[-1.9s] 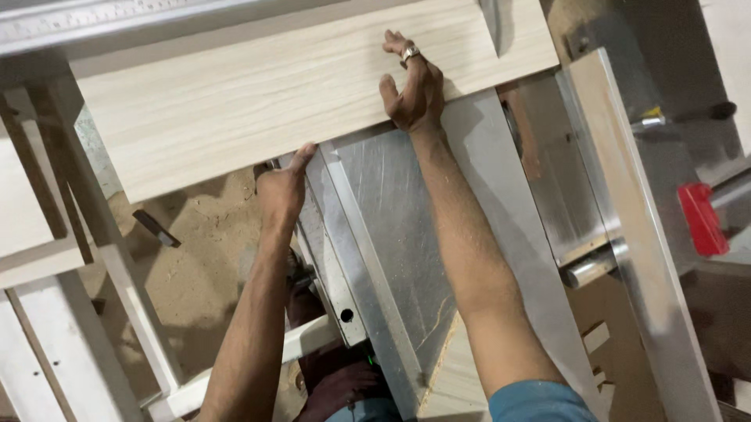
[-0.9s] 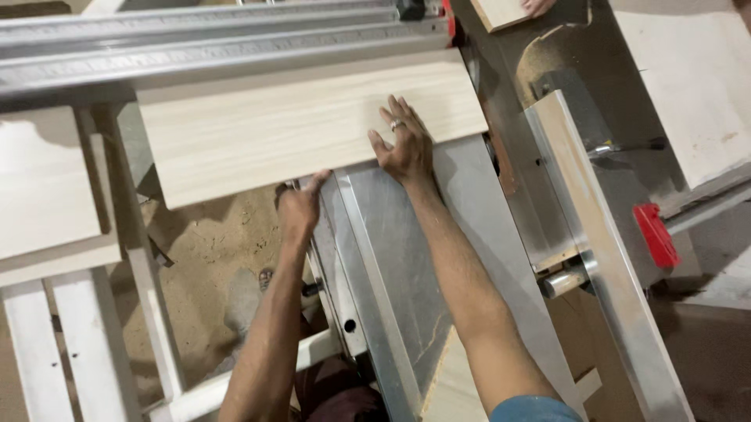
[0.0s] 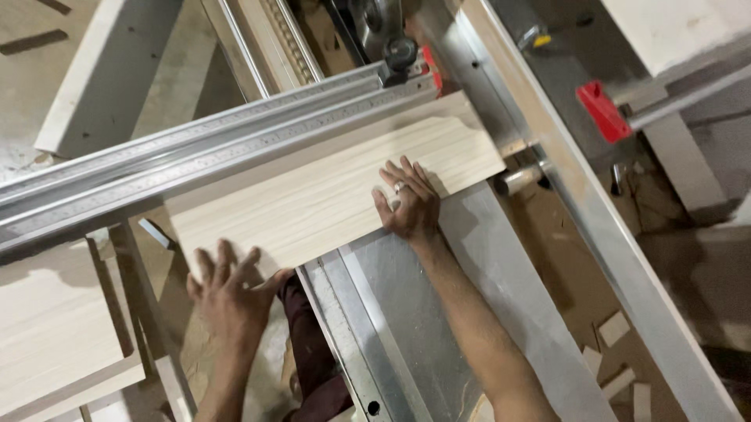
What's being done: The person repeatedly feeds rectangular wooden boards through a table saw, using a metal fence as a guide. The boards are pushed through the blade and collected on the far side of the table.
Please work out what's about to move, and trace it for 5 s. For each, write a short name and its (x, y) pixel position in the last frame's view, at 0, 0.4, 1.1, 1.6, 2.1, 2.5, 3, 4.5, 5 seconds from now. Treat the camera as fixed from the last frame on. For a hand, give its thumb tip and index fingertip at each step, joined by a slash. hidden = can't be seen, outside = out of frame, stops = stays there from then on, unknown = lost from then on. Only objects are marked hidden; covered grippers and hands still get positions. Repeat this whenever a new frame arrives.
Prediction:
light wood-grain board: (338, 188) (364, 144) (277, 47) outside outside outside (251, 76) (334, 60) outside
metal sliding saw table with crosscut fence: (387, 305) (374, 263) (297, 152) (243, 53) (240, 33) (246, 64) (296, 196) (328, 176) (268, 73)
left hand: (292, 273)/(260, 253) (325, 224)/(292, 205) (248, 118)/(234, 141) (197, 23)/(193, 54) outside/(184, 30) (190, 26)/(194, 62) (226, 168)/(173, 169) (236, 107)/(248, 151) (184, 5)/(193, 50)
right hand: (378, 190)/(383, 170) (367, 148)/(374, 126) (284, 40)/(290, 20) outside outside outside (279, 65)/(286, 52) (334, 70)/(336, 31) outside

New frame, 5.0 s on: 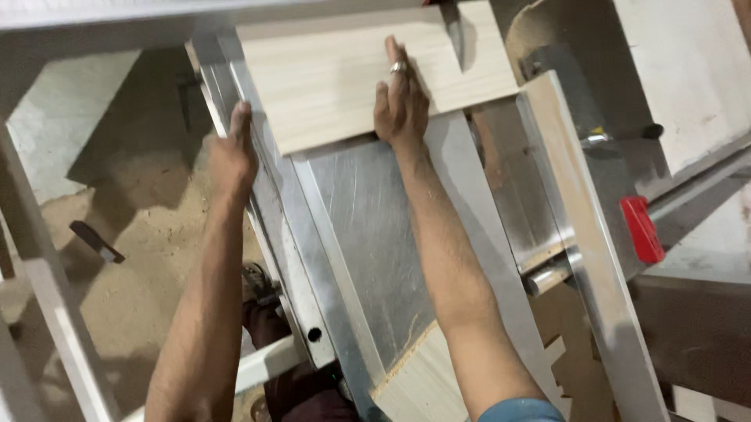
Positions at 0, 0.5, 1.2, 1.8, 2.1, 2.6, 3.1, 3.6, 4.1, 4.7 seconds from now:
light wood-grain board: (378, 73) outside (358, 112) (445, 296) (495, 325) (530, 300) (491, 206) (429, 79) (373, 11) (380, 91)
metal sliding saw table with crosscut fence: (346, 199) (315, 130) (354, 239) outside outside outside (401, 332) (345, 208) (325, 134) (340, 202)
left hand: (245, 100)/(248, 157) (204, 3)/(215, 70) (241, 139)/(253, 175) (376, 388)/(361, 339) (425, 409)/(419, 368) (391, 366)/(328, 353) (326, 259)/(308, 275) (269, 124)/(224, 154) (243, 32)/(203, 69) (258, 98)/(254, 147)
right hand: (384, 73)/(393, 28) outside (366, 117)/(373, 96) (446, 301)/(454, 271) (473, 342)/(479, 314) (507, 319)/(500, 286) (471, 224)/(467, 191) (417, 92)/(409, 54) (385, 20)/outside (395, 105)/(382, 66)

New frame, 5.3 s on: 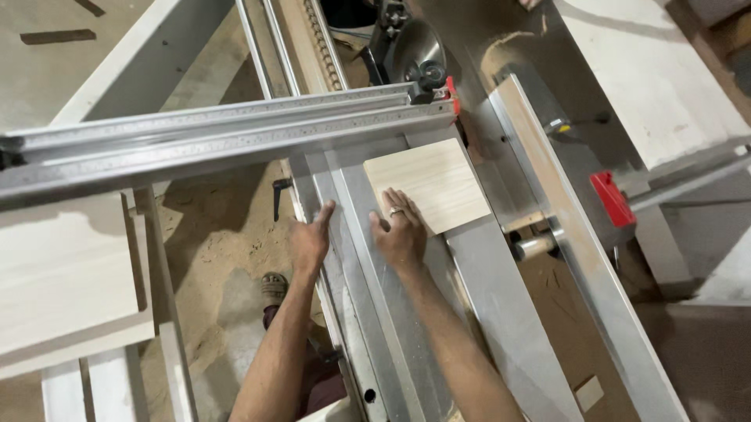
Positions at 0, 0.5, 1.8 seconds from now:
light wood-grain board: (427, 188) (504, 216) (453, 82)
metal sliding saw table with crosscut fence: (393, 287) (421, 344) (364, 185)
left hand: (332, 204)/(314, 221) (358, 273)/(338, 274) (308, 121)/(304, 142)
right hand: (378, 213)/(389, 192) (463, 233)/(461, 218) (427, 94)/(418, 73)

